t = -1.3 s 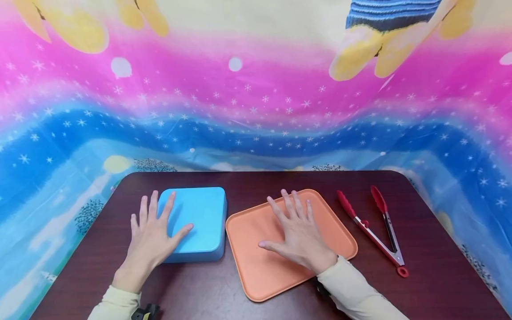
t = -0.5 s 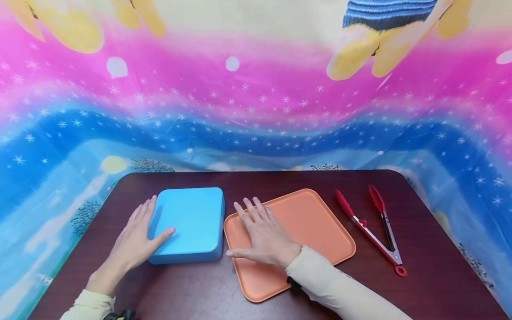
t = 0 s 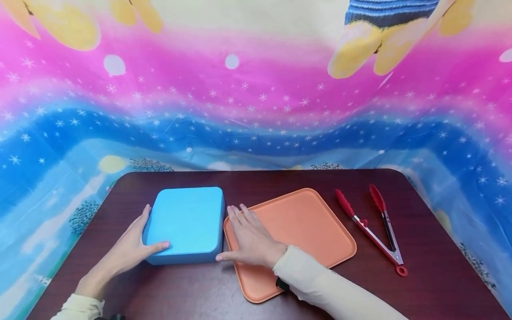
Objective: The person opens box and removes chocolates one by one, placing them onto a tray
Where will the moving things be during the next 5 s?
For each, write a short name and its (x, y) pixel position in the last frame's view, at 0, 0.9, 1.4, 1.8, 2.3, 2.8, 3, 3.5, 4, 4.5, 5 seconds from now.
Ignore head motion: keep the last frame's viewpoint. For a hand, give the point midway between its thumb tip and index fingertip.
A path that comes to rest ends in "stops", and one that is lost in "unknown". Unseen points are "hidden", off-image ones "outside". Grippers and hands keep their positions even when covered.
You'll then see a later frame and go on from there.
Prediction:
light blue square lid: (184, 220) (182, 221) (182, 216) (184, 215) (184, 215) (184, 213) (184, 213) (184, 211) (183, 210) (185, 209) (187, 206)
blue square box base: (186, 241) (185, 239) (185, 235) (185, 233) (185, 232) (186, 232) (186, 231) (185, 228) (185, 227) (186, 227) (188, 224)
right hand: (224, 231) (219, 233) (219, 230) (219, 230) (217, 229) (218, 228) (218, 228) (216, 226) (217, 225) (214, 222) (217, 217)

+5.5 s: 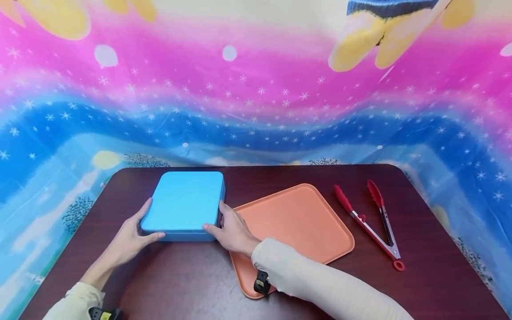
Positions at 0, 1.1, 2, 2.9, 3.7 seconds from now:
light blue square lid: (184, 201) (183, 194) (190, 194) (180, 211) (168, 231)
left hand: (158, 214) (155, 205) (157, 204) (143, 216) (128, 235)
right hand: (215, 212) (215, 202) (224, 206) (218, 219) (212, 234)

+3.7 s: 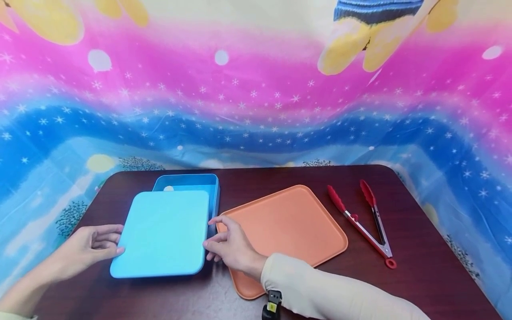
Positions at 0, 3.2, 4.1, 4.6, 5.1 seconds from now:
light blue square lid: (162, 233) (152, 268) stops
left hand: (123, 238) (113, 274) unknown
right hand: (206, 235) (191, 263) (193, 263) (194, 264) (217, 255)

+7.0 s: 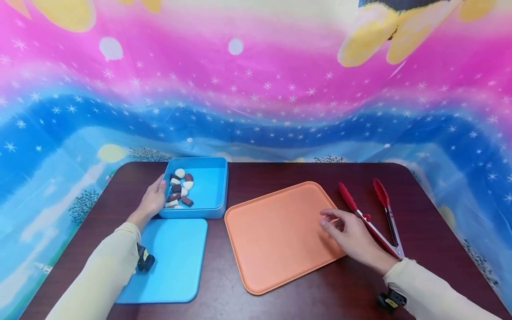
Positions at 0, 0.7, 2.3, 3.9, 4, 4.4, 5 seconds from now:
red-tipped metal tongs: (378, 221) (378, 221) (361, 200) (249, 191) (247, 188) (240, 189) (230, 188)
right hand: (323, 218) (375, 216) (369, 206) (256, 199) (253, 197) (248, 197) (237, 190)

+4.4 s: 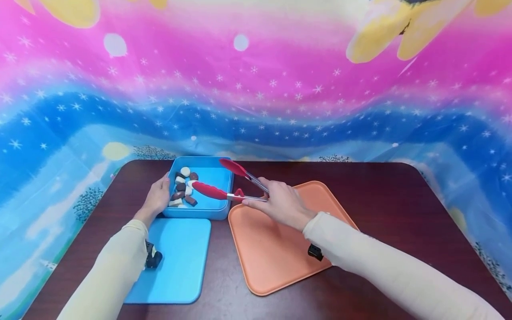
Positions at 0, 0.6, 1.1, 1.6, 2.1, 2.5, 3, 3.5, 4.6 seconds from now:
red-tipped metal tongs: (245, 188) (234, 187) (229, 188) (226, 191) (224, 196) (225, 197) (226, 198) (229, 196) (242, 196)
brown rectangular chocolate: (190, 201) (190, 201) (190, 201) (190, 201) (191, 197) (191, 195) (191, 193) (191, 190) (201, 184)
right hand: (252, 197) (241, 189) (235, 191) (231, 194) (231, 205) (232, 207) (233, 205) (235, 201) (249, 200)

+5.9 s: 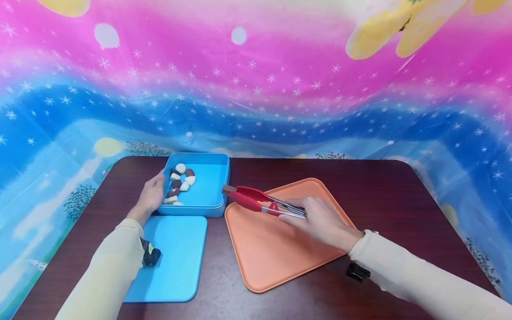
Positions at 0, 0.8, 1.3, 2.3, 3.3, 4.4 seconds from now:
red-tipped metal tongs: (277, 206) (285, 220) (284, 221) (287, 207) (266, 189) (237, 180)
brown rectangular chocolate: (229, 189) (237, 209) (237, 213) stops
right hand: (280, 213) (291, 226) (290, 228) (291, 218) (273, 194) (243, 181)

